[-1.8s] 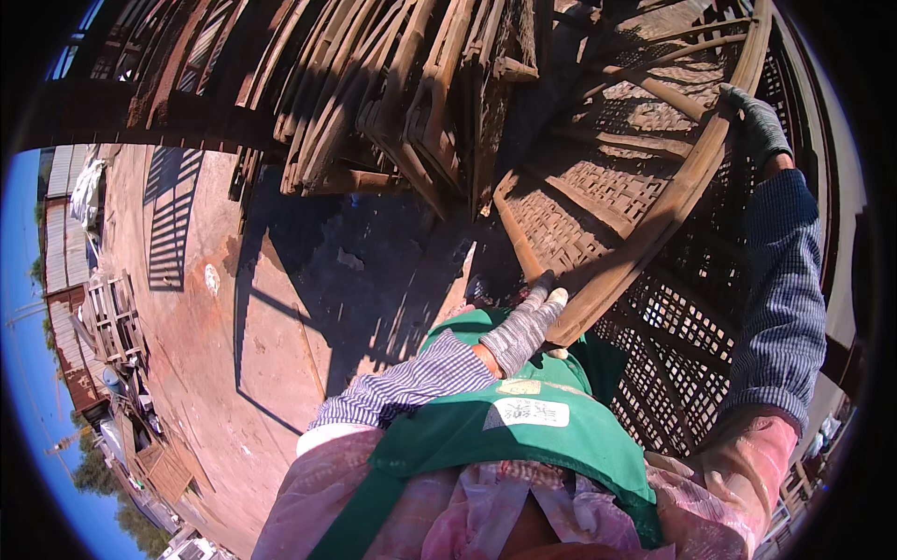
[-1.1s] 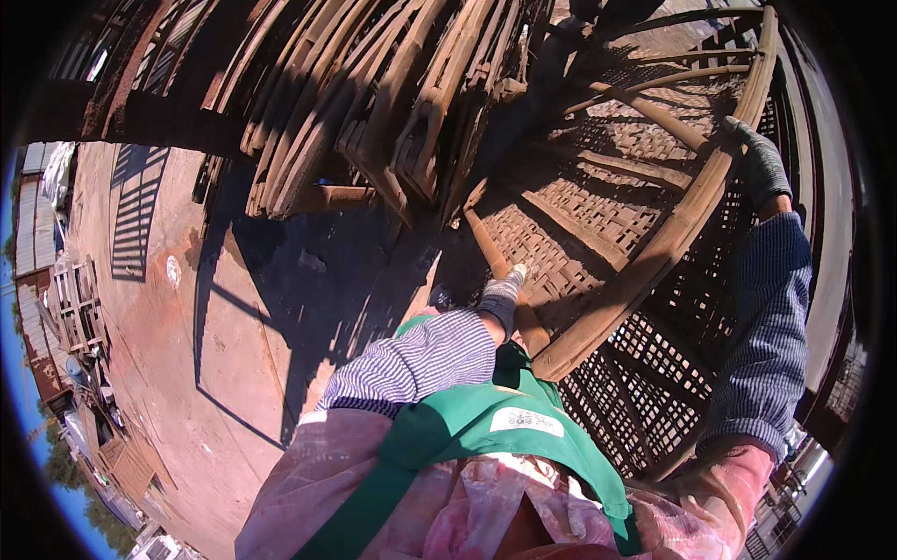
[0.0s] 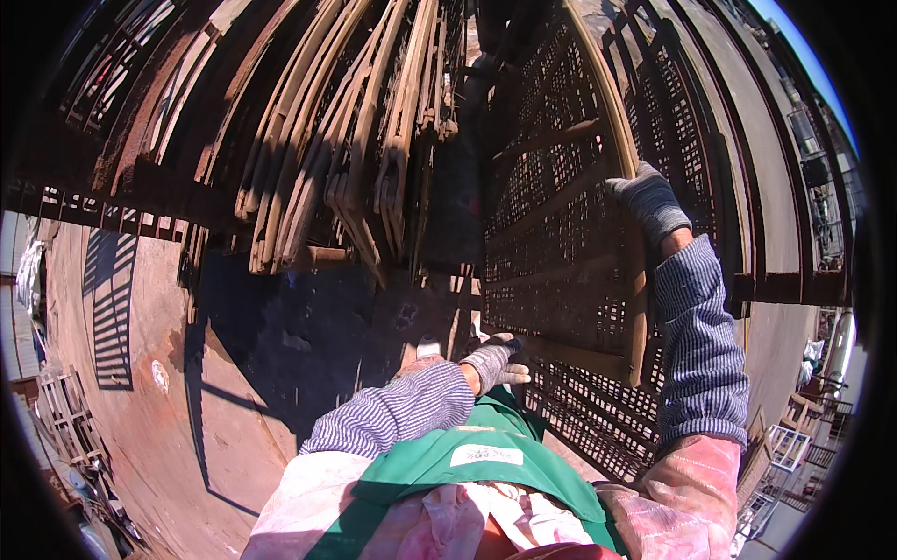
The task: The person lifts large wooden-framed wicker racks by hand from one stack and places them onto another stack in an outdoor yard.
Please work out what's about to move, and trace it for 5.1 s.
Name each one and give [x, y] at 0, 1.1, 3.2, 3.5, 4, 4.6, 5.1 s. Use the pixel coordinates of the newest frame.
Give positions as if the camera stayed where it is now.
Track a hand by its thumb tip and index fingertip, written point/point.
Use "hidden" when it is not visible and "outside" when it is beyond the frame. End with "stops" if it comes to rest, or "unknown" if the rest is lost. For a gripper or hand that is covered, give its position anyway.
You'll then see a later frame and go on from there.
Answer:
wooden-framed wicker racks: [568, 217] [579, 384] [600, 463] [595, 527] outside outside [669, 555]
left hand: [514, 338]/[515, 340] [549, 432]/[581, 412] [613, 427]/[657, 428] [622, 512]/[653, 514] outside outside [701, 533]/[705, 540]
right hand: [607, 181]/[627, 173] [573, 517]/[598, 500] [565, 526]/[586, 506] outside outside outside outside

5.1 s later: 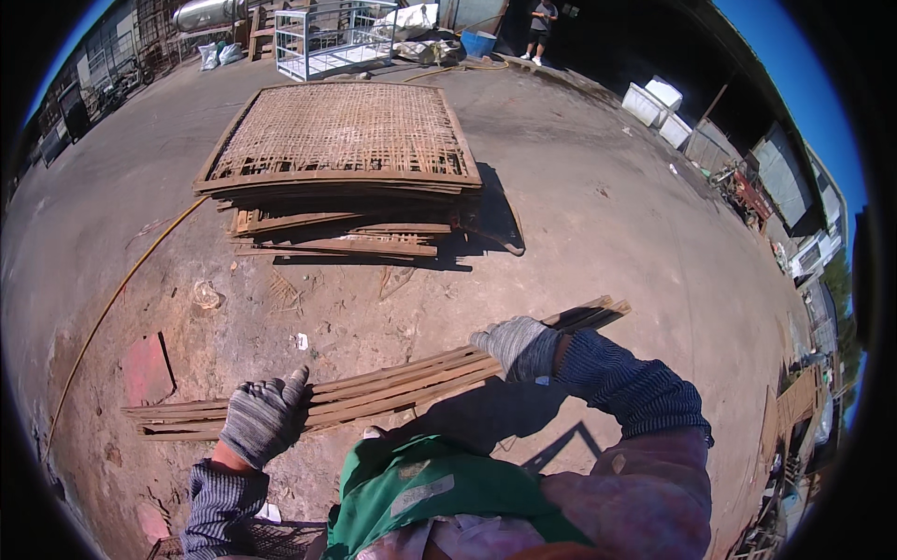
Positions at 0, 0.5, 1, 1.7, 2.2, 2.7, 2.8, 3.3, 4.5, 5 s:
wooden-framed wicker racks: [385, 389] [369, 408] [393, 449] [388, 442] [391, 456] [390, 466] stops
wicker rack with white label: hidden hidden [374, 418] [368, 411] [367, 410] [376, 407] [373, 411] [360, 409] [254, 353] [261, 222]
left hand: [297, 408]/[302, 372] [297, 408]/[293, 380] [315, 435]/[304, 412] [331, 446]/[301, 412] [295, 420]/[272, 444] [291, 398]/[300, 404] [295, 404]/[302, 408] [282, 423]/[282, 423] outside [182, 426]/[181, 407]
right hand: [508, 366]/[477, 338] [447, 351]/[423, 329] [505, 306]/[503, 291] [509, 323]/[505, 315] [515, 310]/[516, 303] [513, 310]/[516, 304] [513, 311]/[516, 304] [485, 313]/[491, 323] [403, 218]/[413, 218] [479, 213]/[494, 196]

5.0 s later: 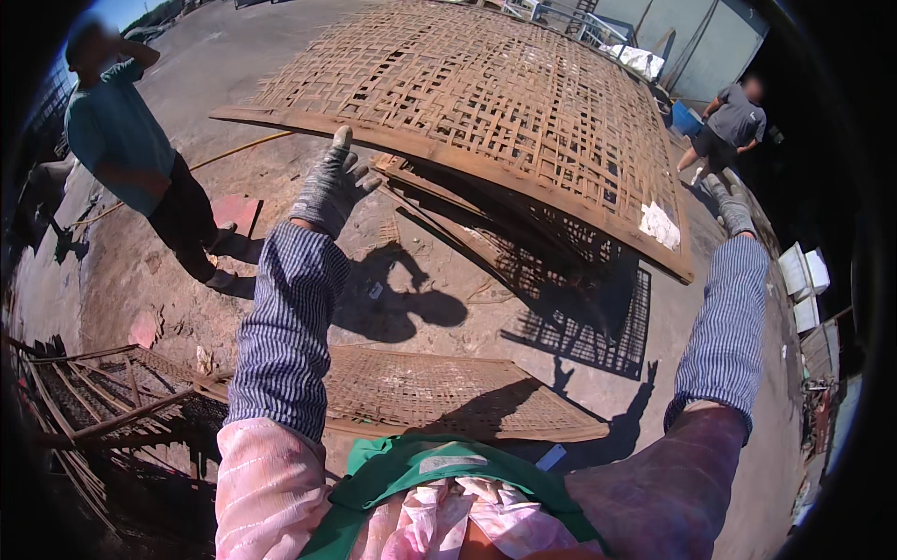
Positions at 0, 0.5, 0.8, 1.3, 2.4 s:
wooden-framed wicker racks: [428, 392] [398, 385] [404, 385] [399, 386] [416, 385]
wicker rack with white label: [484, 105] [500, 135] stops
left hand: [329, 143]/[328, 148] [253, 400]/[209, 415] [275, 378]/[279, 380] [274, 375]/[277, 375] [302, 333]/[305, 333]
right hand: [704, 173]/[710, 177] [563, 386]/[583, 391] [569, 396]/[585, 396] [566, 410]/[578, 411] [563, 408]/[570, 409]

